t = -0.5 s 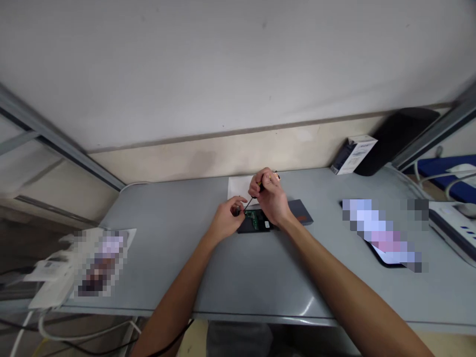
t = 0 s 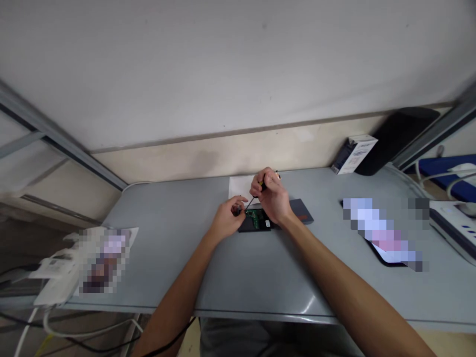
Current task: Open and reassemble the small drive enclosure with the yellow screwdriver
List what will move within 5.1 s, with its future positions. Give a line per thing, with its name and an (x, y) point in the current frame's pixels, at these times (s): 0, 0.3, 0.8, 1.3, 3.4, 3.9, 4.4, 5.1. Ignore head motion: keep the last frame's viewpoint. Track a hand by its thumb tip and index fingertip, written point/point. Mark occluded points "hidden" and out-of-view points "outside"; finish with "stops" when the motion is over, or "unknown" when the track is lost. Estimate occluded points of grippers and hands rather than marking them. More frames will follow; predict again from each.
black and yellow screwdriver: (262, 188) (258, 187) (253, 191) (253, 186) hidden hidden (349, 224) (294, 218)
dark gray vented enclosure cover: (299, 211) (299, 211) (299, 211) (299, 211) (299, 211) (299, 211) (299, 211) (279, 225)
left hand: (242, 211)/(249, 203) (241, 213)/(250, 204) (241, 212)/(249, 203) (241, 213)/(248, 203) (237, 209)/(245, 205) (236, 210)/(246, 210) (245, 222)/(247, 209) (246, 236)/(248, 203)
right hand: (263, 171)/(264, 183) (263, 171)/(256, 180) (256, 175)/(250, 180) (260, 170)/(248, 179) unknown

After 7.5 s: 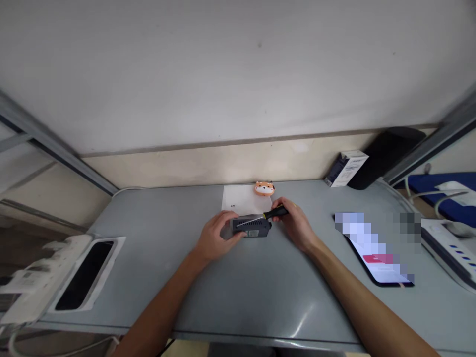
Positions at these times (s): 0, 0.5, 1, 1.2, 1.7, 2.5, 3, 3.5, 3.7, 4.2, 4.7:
black and yellow screwdriver: (275, 212) (277, 212) (265, 208) (263, 208) (265, 206) (310, 199) (303, 205) stops
left hand: (242, 231)/(239, 219) (239, 228)/(238, 230) (237, 227)/(235, 232) (234, 226)/(234, 233) (231, 223)/(238, 224) (264, 222)/(262, 218) (263, 227)/(266, 219) (265, 228)/(268, 219) (262, 226)/(267, 218) (263, 225)/(266, 222) (263, 225)/(266, 222)
right hand: (280, 196)/(273, 208) (282, 196)/(275, 208) (268, 204)/(261, 206) (265, 204)/(260, 206) (270, 200)/(263, 203) (313, 187)/(314, 193) (304, 193)/(305, 197) (300, 195)/(300, 201) (304, 195)/(305, 201) stops

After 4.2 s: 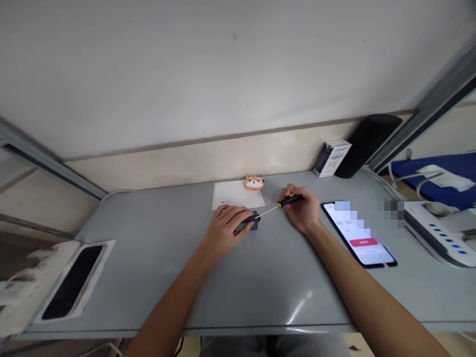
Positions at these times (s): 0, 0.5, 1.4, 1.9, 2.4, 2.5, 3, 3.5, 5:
black and yellow screwdriver: (289, 200) (287, 198) (279, 195) (250, 203) (248, 202) (248, 203) (265, 195) (282, 188) (275, 200)
enclosure base with green circuit board: hidden hidden hidden (240, 227) (240, 226) (241, 225) (250, 228) (254, 230) hidden
dark gray vented enclosure cover: (245, 222) (245, 220) (244, 216) (238, 219) (239, 217) (239, 216) (249, 213) (252, 216) (248, 216)
left hand: (251, 219)/(254, 216) (251, 220)/(253, 216) (244, 222)/(252, 217) (221, 227)/(224, 213) (230, 226)/(230, 217) (230, 226)/(229, 217) (237, 219)/(235, 221) (240, 221)/(240, 222) (227, 208)/(235, 212)
right hand: (290, 189)/(291, 195) (290, 190)/(290, 195) (281, 182)/(278, 191) (250, 201)/(247, 202) (250, 201)/(245, 201) (250, 201)/(245, 202) (270, 186)/(263, 193) (289, 176)/(282, 185) (280, 187)/(276, 198)

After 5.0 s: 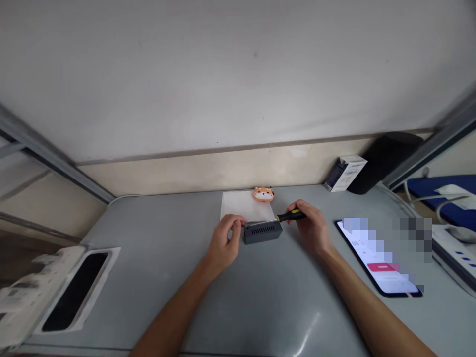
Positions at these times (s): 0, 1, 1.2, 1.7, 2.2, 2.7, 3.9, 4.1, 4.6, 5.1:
black and yellow screwdriver: (289, 215) (288, 216) (288, 217) (287, 210) (291, 212) (269, 212) (273, 217) (279, 214) (314, 210) (308, 212)
left hand: (239, 221)/(247, 225) (241, 230)/(250, 229) (242, 231)/(250, 231) (240, 235)/(252, 235) (233, 229)/(249, 233) (205, 212)/(217, 213) (210, 212)/(222, 205) (221, 217)/(233, 214) (250, 235)/(263, 229) (253, 235)/(262, 226)
right hand: (295, 202)/(290, 213) (296, 204)/(291, 214) (296, 205)/(291, 215) (296, 200)/(291, 207) (298, 201)/(293, 209) (274, 203)/(267, 210) (275, 206)/(270, 215) (283, 202)/(277, 211) (322, 194)/(320, 204) (313, 195)/(311, 206)

